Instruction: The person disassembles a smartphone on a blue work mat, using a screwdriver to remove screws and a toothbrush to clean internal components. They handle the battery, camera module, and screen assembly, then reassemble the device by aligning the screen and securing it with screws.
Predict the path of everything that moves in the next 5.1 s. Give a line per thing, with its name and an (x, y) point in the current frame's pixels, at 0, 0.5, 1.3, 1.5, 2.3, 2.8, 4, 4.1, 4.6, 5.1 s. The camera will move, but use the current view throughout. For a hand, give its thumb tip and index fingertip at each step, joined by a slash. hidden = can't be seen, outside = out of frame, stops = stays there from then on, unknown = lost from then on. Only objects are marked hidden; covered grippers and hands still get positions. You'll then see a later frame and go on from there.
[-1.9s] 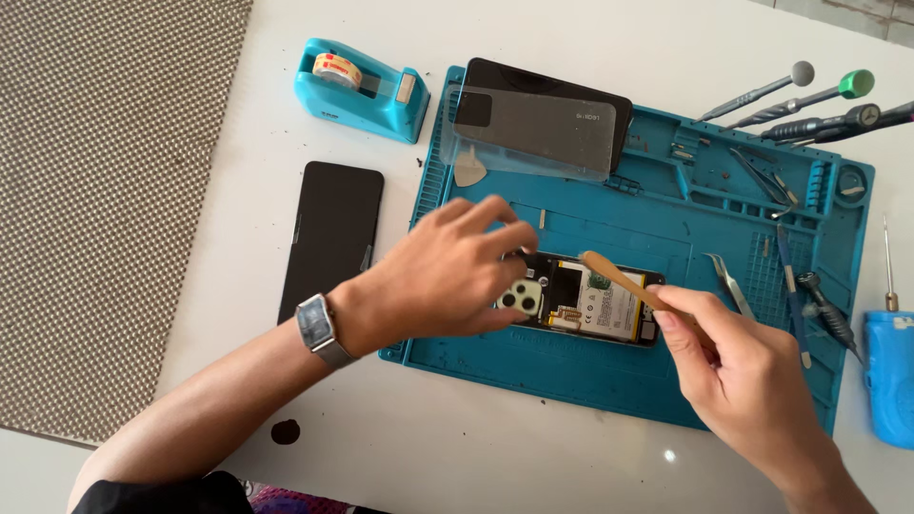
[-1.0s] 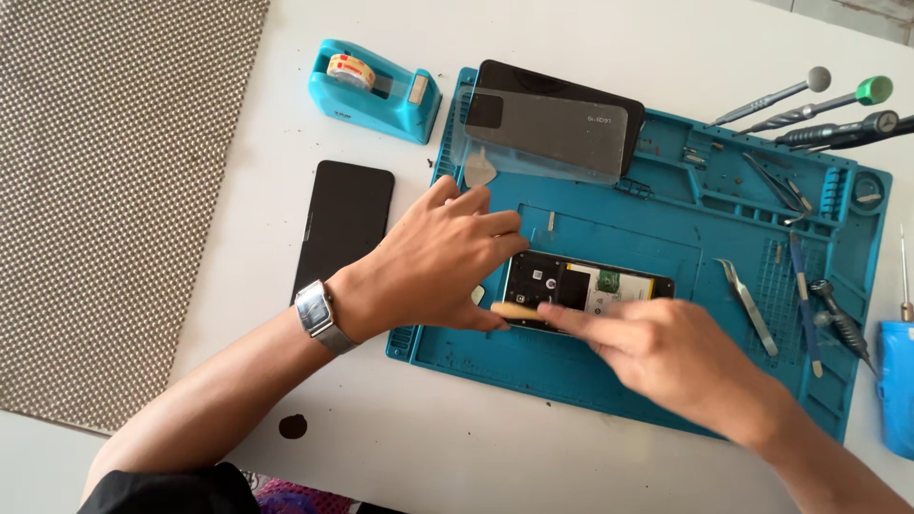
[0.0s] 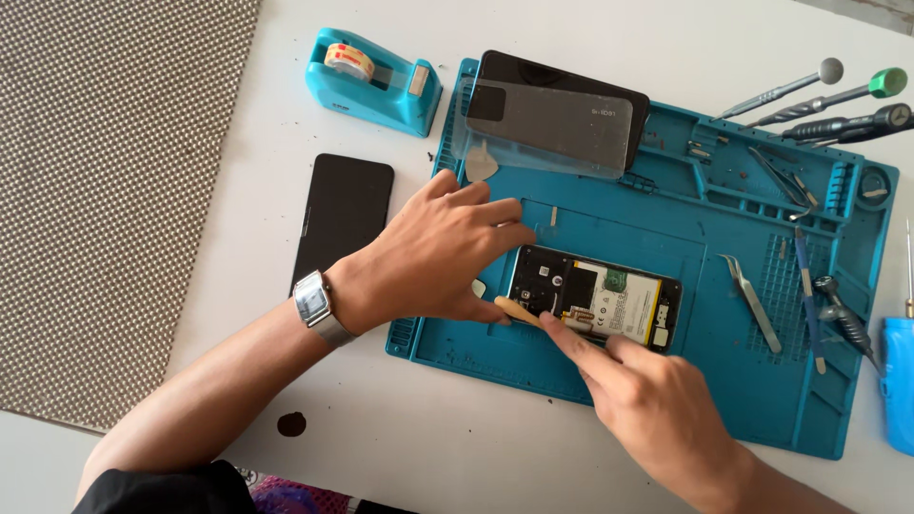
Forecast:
bamboo toothbrush: (571, 336) (576, 365) (609, 368) (579, 350) (697, 398) stops
thin blue pry tool: (808, 297) (808, 297) (808, 297) (808, 297) (819, 309) (777, 401) (699, 350) (699, 350) (679, 354) (659, 350)
left hand: (495, 329)/(519, 239) (525, 301)/(522, 251) (509, 335)/(529, 245) (507, 333)/(528, 240) (525, 330)/(549, 240) (514, 352)/(532, 236) (532, 331)/(531, 230) (533, 331)/(531, 231) (532, 329)/(530, 229) (508, 328)/(535, 236)
right hand: (579, 368)/(549, 317) (592, 395)/(558, 333) (641, 402)/(597, 342) (603, 380)/(566, 330) (824, 340)/(843, 338) (713, 396)/(702, 375) (655, 353)/(641, 339) (657, 352)/(643, 338) (632, 357)/(618, 343) (617, 355)/(598, 337)

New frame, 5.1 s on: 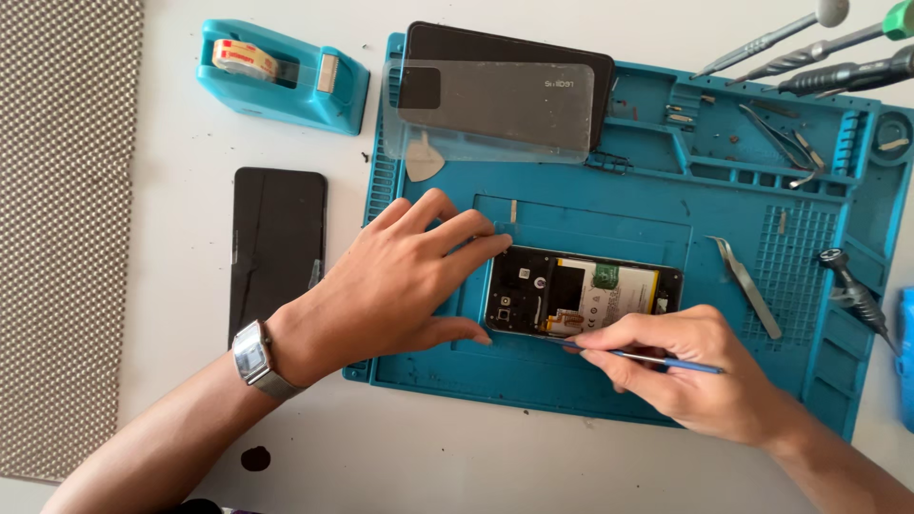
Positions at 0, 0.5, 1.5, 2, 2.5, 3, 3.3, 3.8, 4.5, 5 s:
thin blue pry tool: (650, 358) (586, 364) (595, 343) (601, 343) (589, 336) (597, 304) (607, 284) (582, 308) (625, 305) (795, 342)
left hand: (479, 349)/(503, 244) (474, 334)/(500, 243) (473, 335)/(499, 245) (474, 332)/(499, 245) (473, 340)/(500, 246) (471, 346)/(490, 239) (470, 347)/(490, 248) (470, 348)/(487, 248) (469, 347)/(491, 250) (513, 356)/(520, 248)
right hand: (602, 370)/(581, 349) (549, 371)/(542, 354) (557, 353)/(544, 341) (567, 353)/(556, 347) (550, 346)/(529, 328) (552, 312)/(536, 296) (565, 285)/(552, 275) (548, 307)/(537, 287) (591, 305)/(577, 284) (751, 340)/(741, 305)

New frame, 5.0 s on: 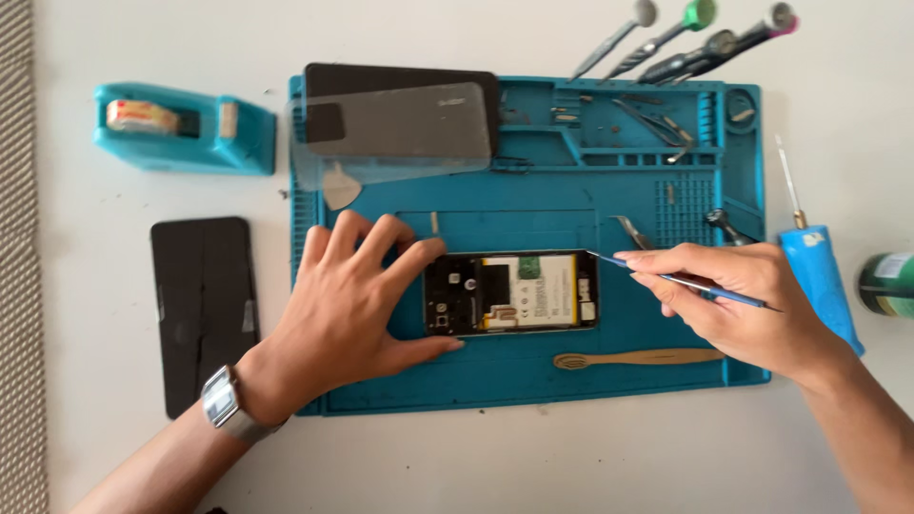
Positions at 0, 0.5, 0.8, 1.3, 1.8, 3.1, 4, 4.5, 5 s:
thin blue pry tool: (683, 281) (665, 266) (682, 251) (694, 233) stops
dark gray precision screwdriver: (730, 233) (730, 233) (730, 233) (730, 233) (727, 232) (508, 312) (663, 235) (654, 243) (651, 256)
left hand: (454, 349)/(438, 250) (491, 365)/(464, 245) (516, 370)/(476, 252) (309, 275)/(298, 268) (423, 335)/(412, 321) (572, 398)/(574, 331) (579, 421)/(568, 310) (581, 434)/(567, 308) (579, 436)/(566, 308)
right hand: (648, 287)/(631, 259) (728, 295)/(683, 253) (773, 302)/(726, 265) (797, 299)/(799, 287) (750, 248)/(767, 236) outside (670, 265)/(735, 229) (658, 255)/(737, 222) (634, 253)/(680, 257)

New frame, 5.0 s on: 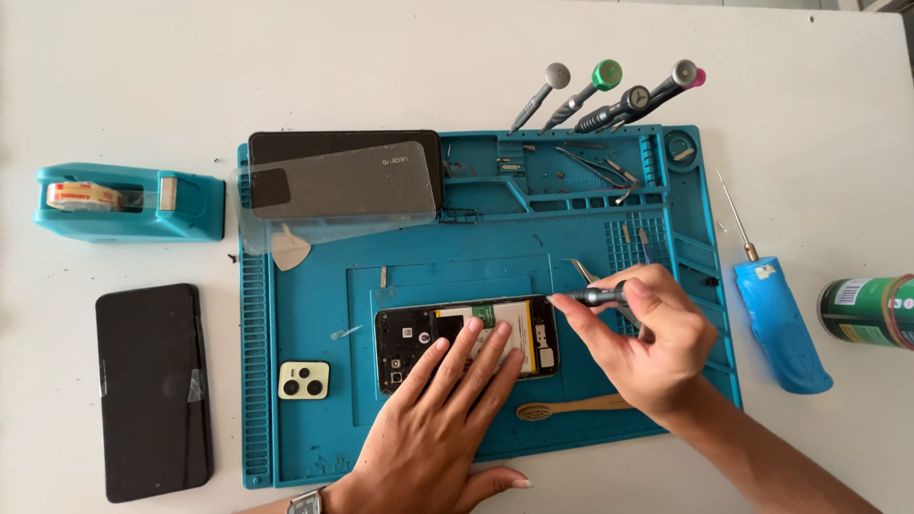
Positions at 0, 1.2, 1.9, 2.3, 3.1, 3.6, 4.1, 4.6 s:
dark gray precision screwdriver: (600, 296) (583, 291) (583, 293) (586, 288) (617, 302) (613, 312) (593, 333) (589, 330)
left hand: (530, 487)/(509, 356) (530, 481)/(510, 354) (528, 481)/(509, 357) (530, 481)/(511, 356) (528, 465)/(502, 357) (508, 429)/(481, 421) (527, 486)/(488, 472) (527, 483)/(490, 467)
right hand: (565, 299)/(603, 301) (563, 319)/(601, 282) (578, 297)/(627, 278) (577, 290)/(626, 271) (597, 318)/(660, 266) (599, 336)/(660, 285) (578, 371)/(604, 327) (570, 369)/(600, 326)

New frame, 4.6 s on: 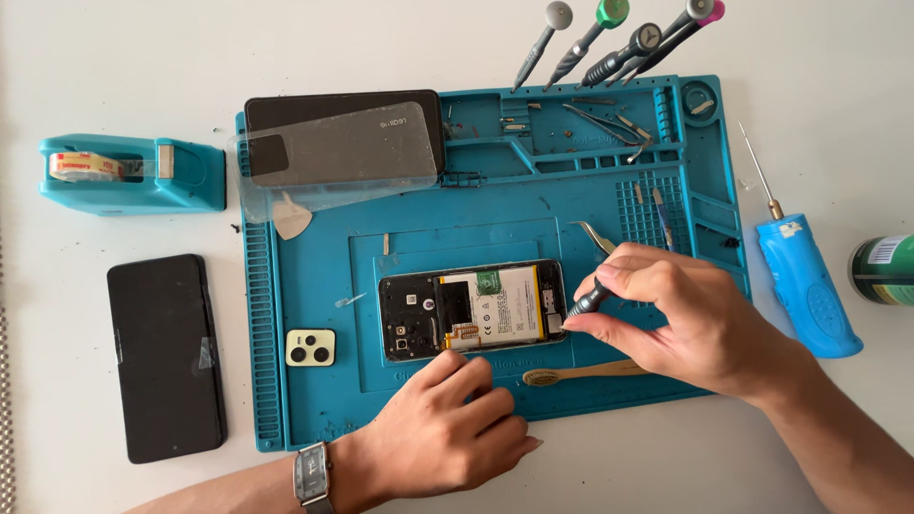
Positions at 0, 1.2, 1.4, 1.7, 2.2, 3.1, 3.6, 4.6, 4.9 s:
dark gray precision screwdriver: (596, 296) (609, 327) (613, 326) (610, 329) (611, 335) (615, 330) (619, 322) (604, 345) (607, 342)
left hand: (533, 449)/(495, 435) (527, 418)/(510, 388) (525, 419)/(508, 389) (528, 420)/(508, 389) (526, 430)/(508, 408) (535, 427)/(485, 429) (525, 418)/(508, 391) (522, 414)/(506, 346) (523, 413)/(507, 344)
right hand: (576, 336)/(606, 290) (591, 350)/(642, 319) (606, 351)/(652, 324) (606, 354)/(642, 324) (592, 342)/(646, 322) (599, 339)/(650, 313) (605, 328)/(637, 302) (603, 362)/(648, 342) (604, 360)/(650, 337)

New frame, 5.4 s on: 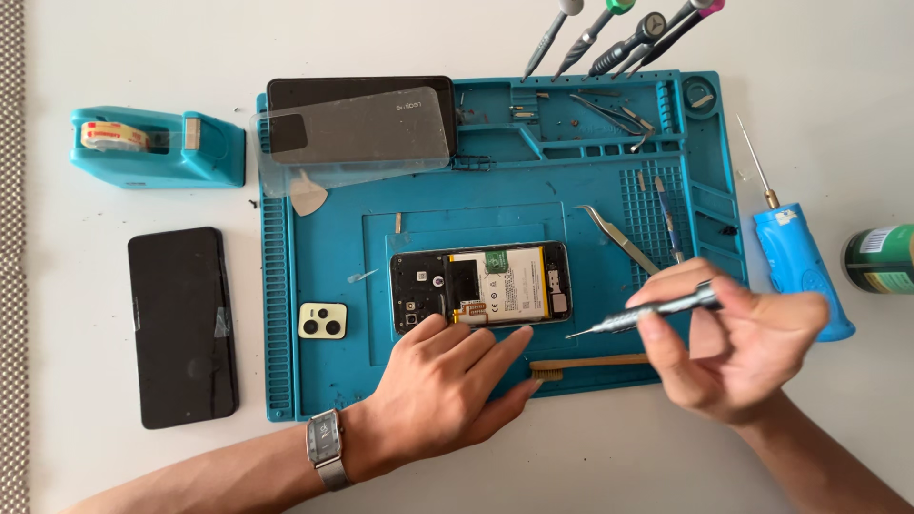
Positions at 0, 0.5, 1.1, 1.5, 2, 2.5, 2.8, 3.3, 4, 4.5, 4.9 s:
dark gray precision screwdriver: (646, 311) (621, 283) (605, 276) (596, 282) (592, 282) (601, 278) (630, 322) (610, 274) (578, 283) (609, 268) (574, 283)
left hand: (529, 393)/(520, 334) (522, 377)/(507, 364) (526, 389)/(498, 377) (526, 392)/(498, 380) (528, 391)/(499, 379) (528, 391)/(498, 381) (534, 395)/(514, 356) (535, 409)/(490, 385) (524, 386)/(510, 308) stops
right hand: (648, 313)/(726, 285) (624, 292)/(690, 272) (581, 282)/(629, 271) (597, 297)/(621, 284) (589, 303)/(629, 283) (576, 287)/(633, 265) (624, 317)/(690, 270) (603, 287)/(654, 262) (562, 297)/(585, 280) (576, 276)/(599, 252) (544, 282)/(580, 284)

